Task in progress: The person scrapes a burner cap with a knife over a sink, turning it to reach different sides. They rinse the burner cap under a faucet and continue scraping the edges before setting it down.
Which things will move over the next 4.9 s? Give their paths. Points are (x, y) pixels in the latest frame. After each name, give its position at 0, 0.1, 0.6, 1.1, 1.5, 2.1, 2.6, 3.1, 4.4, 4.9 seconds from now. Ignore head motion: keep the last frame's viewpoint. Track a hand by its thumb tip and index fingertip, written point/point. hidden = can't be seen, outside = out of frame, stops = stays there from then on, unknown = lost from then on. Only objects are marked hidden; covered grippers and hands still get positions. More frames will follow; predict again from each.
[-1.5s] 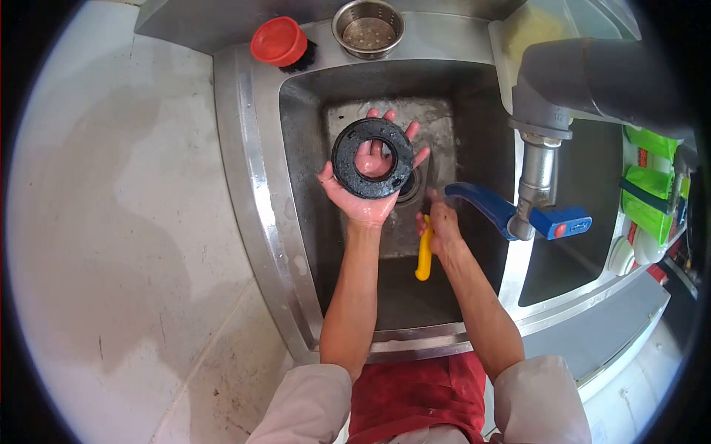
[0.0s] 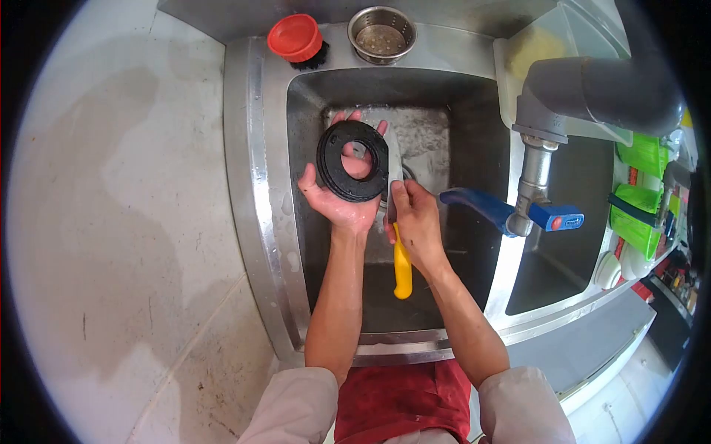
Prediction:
black ring-shaped burner cap: (353, 161) (355, 161) (373, 163) (371, 181) (368, 187) (359, 186) (368, 191) (365, 190) (366, 190) (355, 184)
yellow-handled knife: (398, 220) (397, 218) (400, 218) (411, 221) (420, 249) (396, 222) (404, 211) (416, 238) (424, 244) (410, 276)
left hand: (311, 167)/(340, 115) (321, 168)/(341, 115) (369, 188)/(355, 113) (327, 178)/(365, 133) (331, 171)/(360, 142) (349, 193)/(338, 138) (355, 193)/(334, 153) (352, 193)/(330, 153) (331, 194)/(343, 138) (331, 167)/(352, 158)
right hand: (396, 182)/(391, 204) (397, 178)/(390, 202) (402, 174)/(390, 196) (420, 181)/(404, 200) (421, 224)/(417, 232) (405, 249)/(405, 240) (409, 238)/(408, 229) (412, 237)/(410, 231) (418, 232)/(411, 239) (414, 243)/(407, 249)

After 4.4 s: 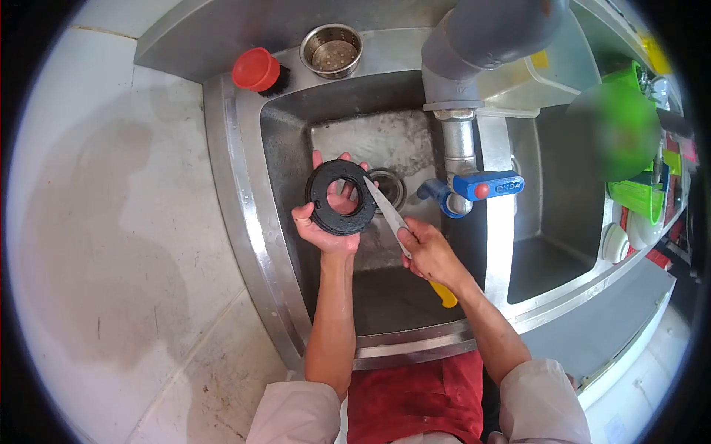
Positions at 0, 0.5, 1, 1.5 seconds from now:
black ring-shaped burner cap: (341, 198) (342, 194) (367, 210) (370, 219)
yellow-handled knife: (408, 242) (401, 275) (404, 203) (387, 209)
left hand: (306, 205)/(316, 152) (316, 181)/(337, 170) (346, 186)/(377, 187) (373, 192)/(397, 194)
right hand: (399, 232)/(395, 239) (398, 243)/(392, 249) (396, 182)/(394, 196) (387, 186)/(387, 193)

